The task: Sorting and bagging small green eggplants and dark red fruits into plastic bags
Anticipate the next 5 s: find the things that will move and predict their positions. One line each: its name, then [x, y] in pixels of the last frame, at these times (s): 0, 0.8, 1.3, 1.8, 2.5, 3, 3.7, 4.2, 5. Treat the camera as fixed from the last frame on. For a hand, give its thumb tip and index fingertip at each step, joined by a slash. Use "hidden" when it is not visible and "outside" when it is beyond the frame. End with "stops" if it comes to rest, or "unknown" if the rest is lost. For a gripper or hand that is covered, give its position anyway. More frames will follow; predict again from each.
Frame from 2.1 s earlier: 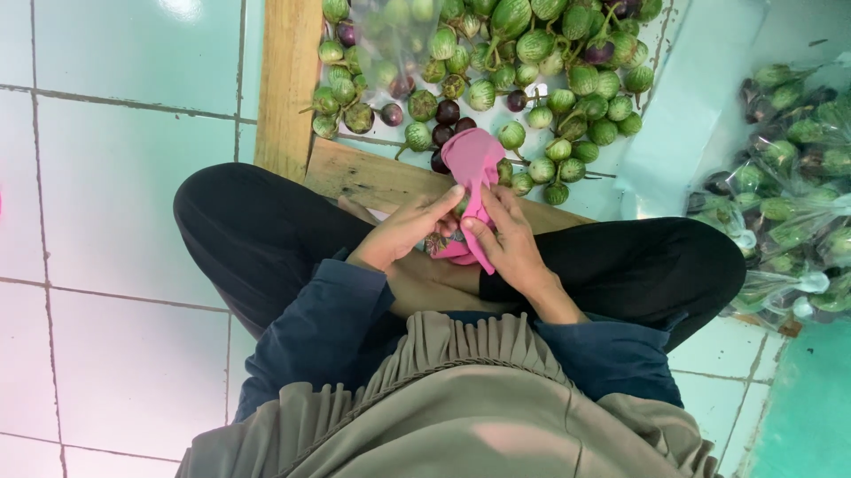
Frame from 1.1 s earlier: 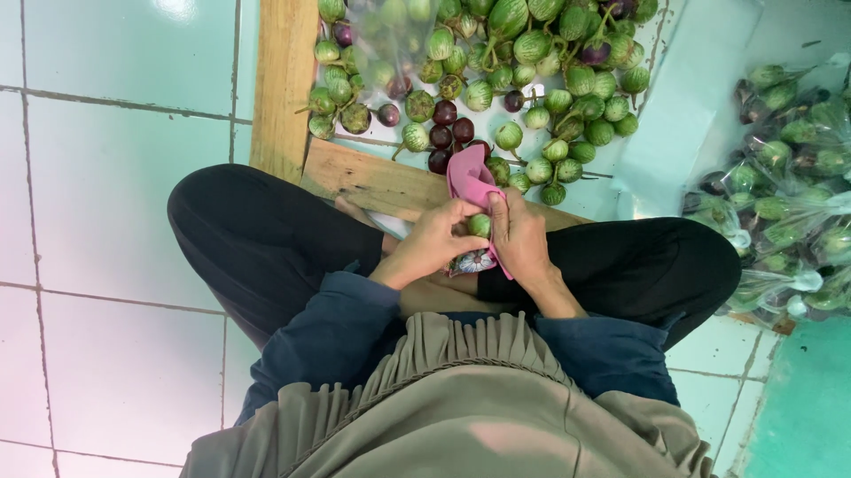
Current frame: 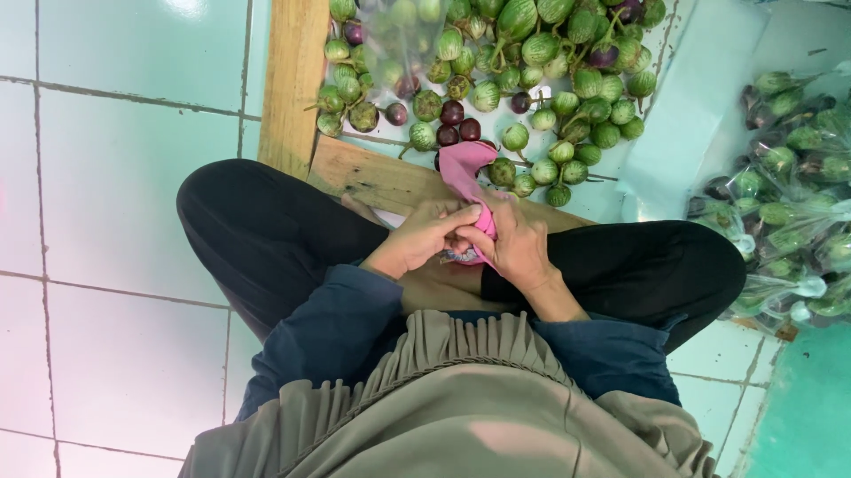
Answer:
pink cloth: [471, 197] [460, 202] [456, 213] stops
clear plastic bag with eggplants: [402, 42] [402, 42] [402, 42] outside [408, 42] [409, 51] [384, 63] [384, 59] [386, 46]
small green eggplant: [475, 219] [452, 232] [428, 53] outside outside [409, 18] hidden hidden hidden
left hand: [479, 212]/[478, 221] [462, 234]/[448, 232] [454, 67]/[428, 41] outside [408, 24]/[405, 15] [412, 33]/[410, 21] [388, 7]/outside [366, 0]/[384, 4] [365, 7]/outside
right hand: [458, 234]/[475, 194] [466, 217]/[458, 215] [442, 53]/[440, 36] outside outside outside outside [421, 11]/[416, 2] [439, 12]/outside

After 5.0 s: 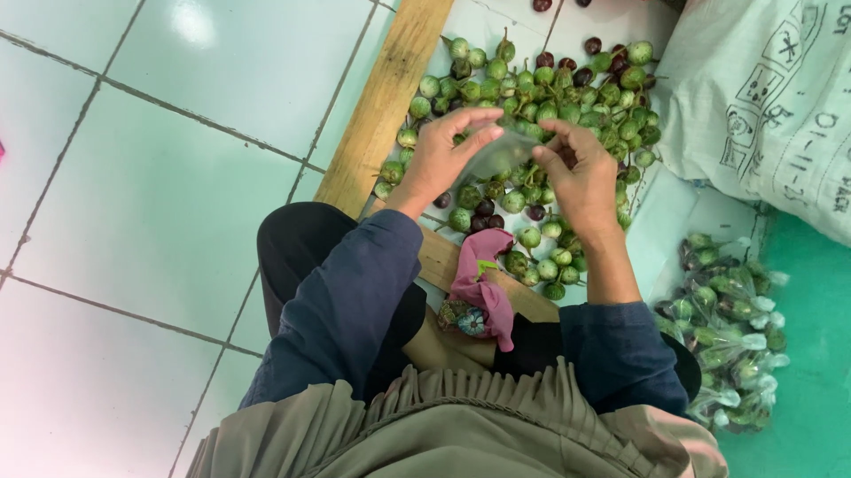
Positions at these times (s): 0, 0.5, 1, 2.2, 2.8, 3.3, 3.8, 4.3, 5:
pink cloth: [481, 287] [481, 287] [496, 299] [507, 287] [499, 282] [509, 282] [511, 297] [511, 290] [501, 285]
small pale green eggplant: [551, 230] [551, 230] hidden [469, 276] hidden hidden [494, 295] [493, 281] [486, 273]
left hand: [499, 130]/[502, 108] [537, 198]/[555, 185] [540, 230]/[546, 226] [488, 279]/[471, 280] [491, 297]/[496, 304] [483, 284]/[484, 276] [501, 295]/[501, 285] [498, 279]/[502, 272] [504, 275]/[502, 266]
right hand: [539, 145]/[544, 125] [552, 269]/[552, 266] [493, 310]/[494, 314] [537, 280]/[527, 288] [509, 296]/[509, 301] [506, 292]/[509, 265] [523, 285]/[517, 278] [502, 294]/[513, 278] [501, 286]/[507, 259]

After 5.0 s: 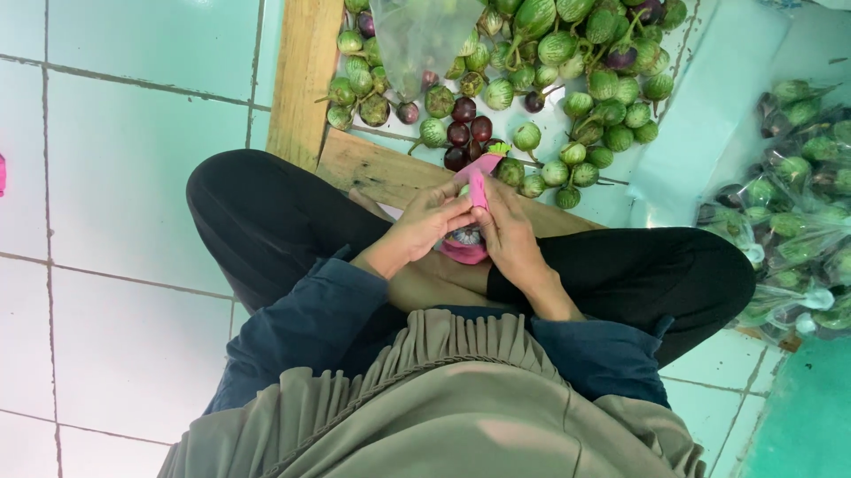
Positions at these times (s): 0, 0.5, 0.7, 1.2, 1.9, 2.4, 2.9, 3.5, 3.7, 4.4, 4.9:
pink cloth: [475, 206] [498, 217] [475, 206] [491, 227] [472, 220] [472, 220] [472, 220] [472, 220] [472, 220] [463, 241] [454, 188]
clear plastic bag with eggplants: [423, 37] [423, 37] [423, 37] [423, 37] [423, 37] [431, 26] [428, 34] [433, 29] [441, 27] [395, 40] [395, 40]
small pale green eggplant: [465, 194] [476, 193] [480, 200] [491, 216] [484, 187] [505, 74] outside hidden hidden hidden hidden
left hand: [479, 194]/[483, 182] [484, 205]/[477, 183] [486, 215]/[474, 196] [492, 235]/[488, 202] [487, 208]/[490, 161] [418, 22]/outside [410, 34]/[392, 40] [410, 36]/[390, 40] [410, 36]/[392, 37] [514, 146]/[526, 136] [576, 166]/[548, 156]
right hand: [476, 207]/[479, 174] [542, 180]/[524, 184] [476, 213]/[467, 188] [510, 188]/[506, 189] [509, 176]/[500, 167] [545, 60]/[558, 24] outside [445, 10]/outside [479, 46]/outside [441, 251]/[439, 227] [464, 238]/[462, 242]

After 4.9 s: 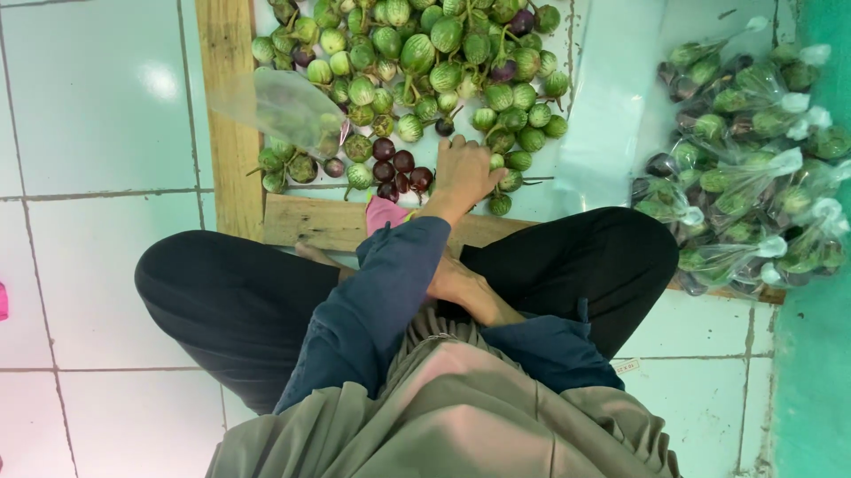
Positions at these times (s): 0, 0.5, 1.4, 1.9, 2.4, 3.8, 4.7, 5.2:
pink cloth: [388, 219] [384, 219] [415, 236] [392, 237] [409, 243] [409, 246] [402, 241] [416, 253]
small yellowish green eggplant: hidden hidden [369, 222] [404, 249] [414, 239] [397, 223] [412, 233] [366, 211]
left hand: [505, 171]/[479, 168] [504, 170]/[484, 171] [382, 231]/[377, 206] [412, 236]/[413, 225] [415, 229]/[423, 215] [409, 219]/[411, 201] [412, 222]/[421, 217] [374, 213]/[367, 179]
right hand: [406, 263]/[410, 267] [406, 278]/[405, 272] [443, 197]/[429, 204] [400, 229]/[404, 227] [433, 209]/[441, 226] [415, 217]/[423, 201] [409, 227]/[420, 221] [418, 232]/[439, 231]

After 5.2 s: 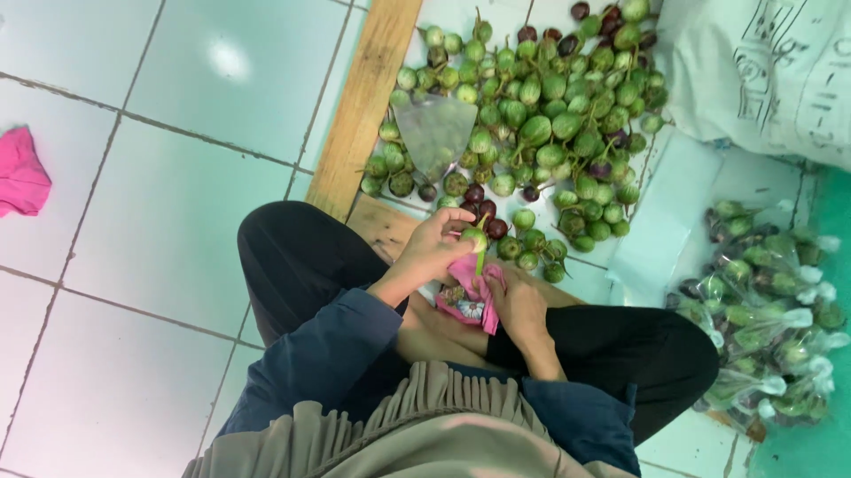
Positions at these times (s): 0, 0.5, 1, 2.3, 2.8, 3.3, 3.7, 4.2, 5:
clear plastic bag with eggplants: [435, 134] [435, 134] [441, 138] [451, 131] [432, 134] [418, 111] [419, 106] [480, 118] [542, 212]
small yellowish green eggplant: [473, 240] [466, 202] [462, 142] hidden hidden hidden hidden hidden hidden
left hand: [470, 244]/[470, 214] [469, 222]/[469, 169] [403, 120]/[406, 104] [419, 129]/[417, 131] [406, 125]/[409, 113] [418, 146]/[393, 104] [401, 113]/[385, 112] [475, 145]/[464, 146] [542, 253]/[542, 250]
right hand: [482, 274]/[496, 280] [493, 191]/[484, 191] [486, 124]/[476, 124] [435, 122]/[449, 77] [448, 132]/[466, 135] [450, 165]/[463, 135] [512, 216]/[512, 200] [529, 221]/[538, 193] [565, 238]/[562, 247]

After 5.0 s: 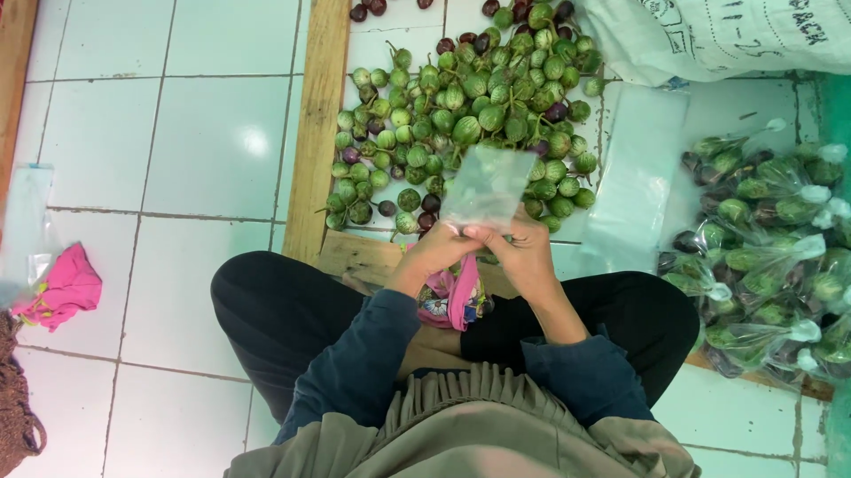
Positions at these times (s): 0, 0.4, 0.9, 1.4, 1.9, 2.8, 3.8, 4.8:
clear plastic bag with eggplants: [479, 206] [490, 226] [480, 266] [462, 247] [458, 242] [421, 254] [427, 278] [426, 262]
left hand: [482, 245]/[485, 242] [488, 263]/[497, 272] [465, 283]/[458, 302] [459, 256]/[458, 278] [451, 249]/[452, 269] [425, 238]/[421, 262] [440, 272]/[427, 286] [426, 233]/[435, 213]
right hand: [466, 227]/[467, 236] [513, 202]/[516, 199] [495, 231]/[498, 223] [490, 232]/[495, 227] [515, 198]/[526, 192] [507, 227]/[499, 228] [442, 276]/[438, 265] [442, 242]/[440, 237]

